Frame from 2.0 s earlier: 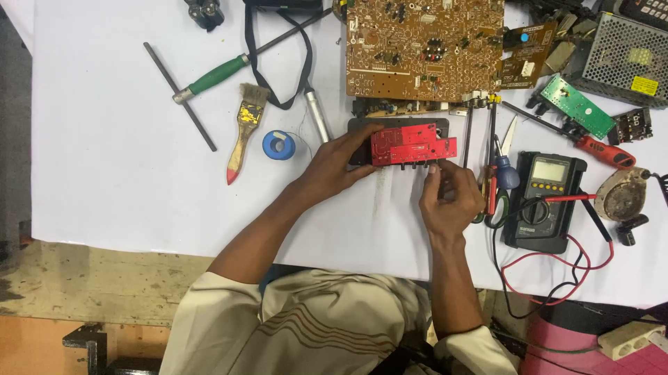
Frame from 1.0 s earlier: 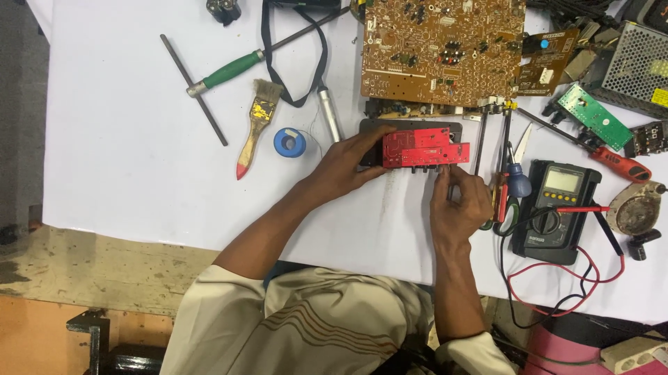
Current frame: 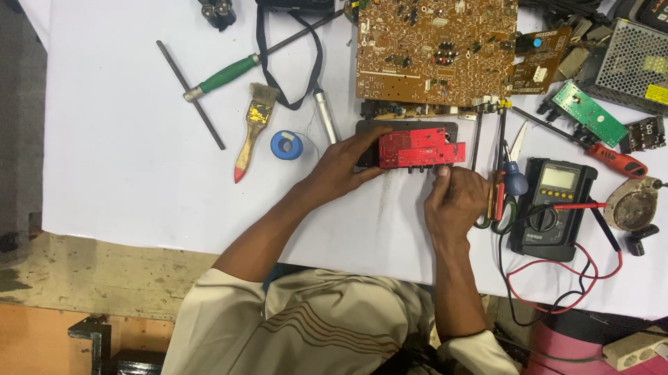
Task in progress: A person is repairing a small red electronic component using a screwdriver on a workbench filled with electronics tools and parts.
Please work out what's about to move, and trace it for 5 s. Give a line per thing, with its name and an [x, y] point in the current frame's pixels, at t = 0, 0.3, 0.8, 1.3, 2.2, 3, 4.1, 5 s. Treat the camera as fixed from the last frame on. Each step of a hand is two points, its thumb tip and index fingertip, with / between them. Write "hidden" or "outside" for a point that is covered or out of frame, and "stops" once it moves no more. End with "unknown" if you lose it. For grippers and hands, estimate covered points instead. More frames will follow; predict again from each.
right hand: [447, 168]/[440, 179] [444, 169]/[446, 174] [444, 166]/[445, 172] [431, 169]/[436, 170] [435, 168]/[438, 172] outside [437, 167]/[429, 171] [424, 167]/[411, 172]

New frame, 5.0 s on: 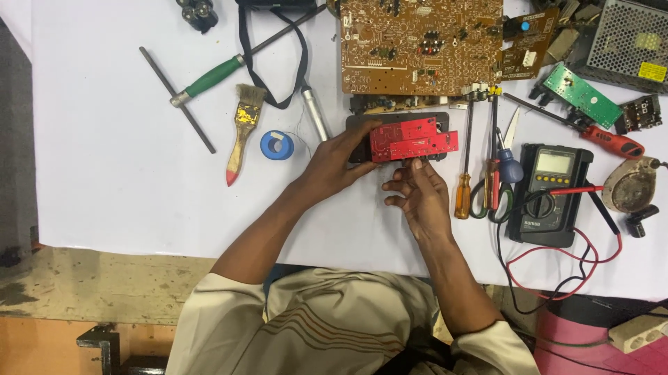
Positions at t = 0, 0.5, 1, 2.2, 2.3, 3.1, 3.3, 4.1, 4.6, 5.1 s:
red circuit board assembly: [411, 141] [409, 139] [411, 142] [412, 154] [413, 154] [415, 152] [413, 151] [414, 144] [415, 138] [412, 136]
left hand: [376, 164]/[380, 121] [375, 165]/[377, 121] [379, 168]/[381, 122] [384, 175]/[387, 132] [383, 175]/[387, 133] [384, 170]/[391, 136] [384, 170]/[390, 135] [381, 164]/[382, 120] [387, 160]/[384, 118] [386, 159]/[382, 118]
right hand: [416, 161]/[403, 166] [403, 161]/[400, 167] [443, 161]/[461, 139] [434, 154]/[436, 132] [442, 147]/[439, 130] [446, 133]/[438, 137] [446, 134]/[435, 133] [436, 158]/[445, 135] [454, 145]/[452, 125] [450, 148]/[454, 143]

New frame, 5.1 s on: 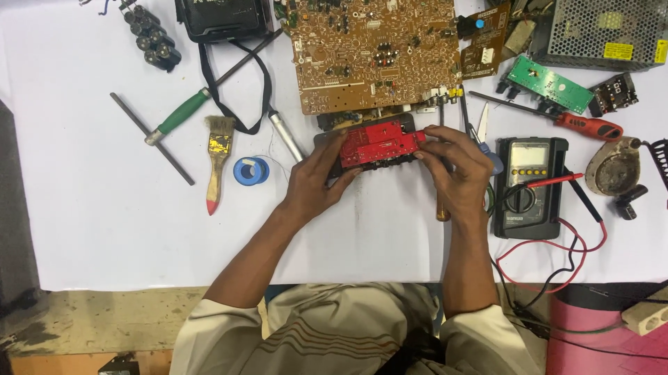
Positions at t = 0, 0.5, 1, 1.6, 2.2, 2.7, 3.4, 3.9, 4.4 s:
right hand: [419, 152]/[421, 147] [407, 159]/[404, 148] [403, 158]/[404, 158] [404, 157]/[403, 160] [391, 168]/[402, 155] [380, 156]/[383, 166] [380, 156]/[381, 164] [408, 157]/[415, 157] [400, 159]/[404, 165]

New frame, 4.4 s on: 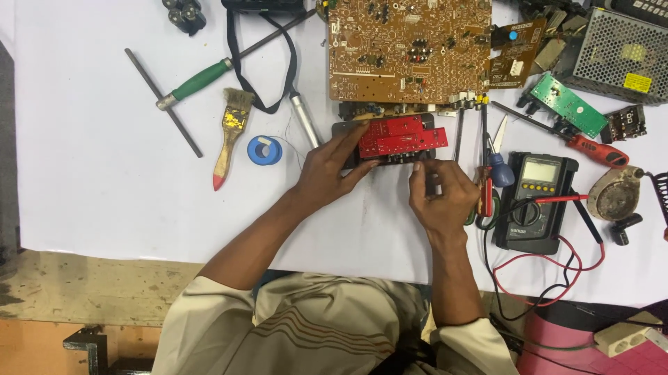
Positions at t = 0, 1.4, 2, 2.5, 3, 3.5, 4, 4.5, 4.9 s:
right hand: [419, 161]/[421, 168] [420, 164]/[409, 171] [417, 167]/[412, 170] [419, 166]/[412, 171] [405, 167]/[404, 172] [407, 165]/[406, 170] [407, 165]/[405, 172] [400, 170]/[395, 176] [398, 169]/[390, 175]

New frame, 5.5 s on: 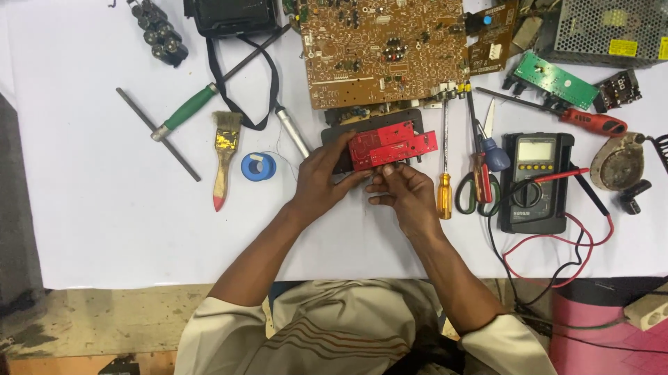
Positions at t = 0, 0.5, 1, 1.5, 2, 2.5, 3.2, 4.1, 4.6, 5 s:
right hand: [385, 169]/[379, 173] [385, 167]/[376, 173] [397, 168]/[390, 174] [403, 164]/[389, 170] [406, 165]/[402, 169] [405, 165]/[401, 170] [417, 164]/[409, 169] [423, 163]/[408, 169] [422, 163]/[410, 172] [417, 164]/[410, 170]

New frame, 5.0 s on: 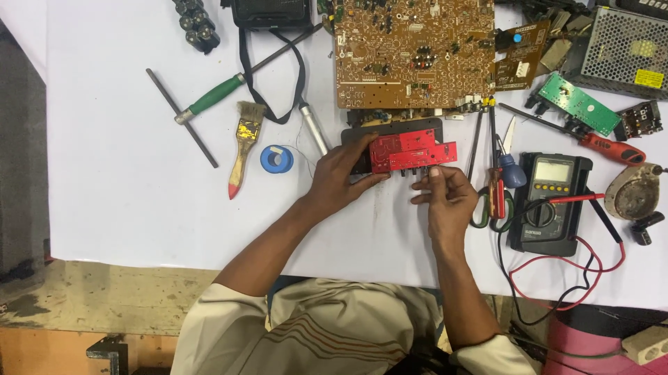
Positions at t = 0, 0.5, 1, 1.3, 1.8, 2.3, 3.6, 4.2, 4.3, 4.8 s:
right hand: [435, 170]/[427, 175] [434, 167]/[426, 172] [437, 168]/[428, 172] [437, 168]/[427, 173] [429, 170]/[420, 177] [426, 169]/[422, 175] [415, 173]/[412, 178] stops

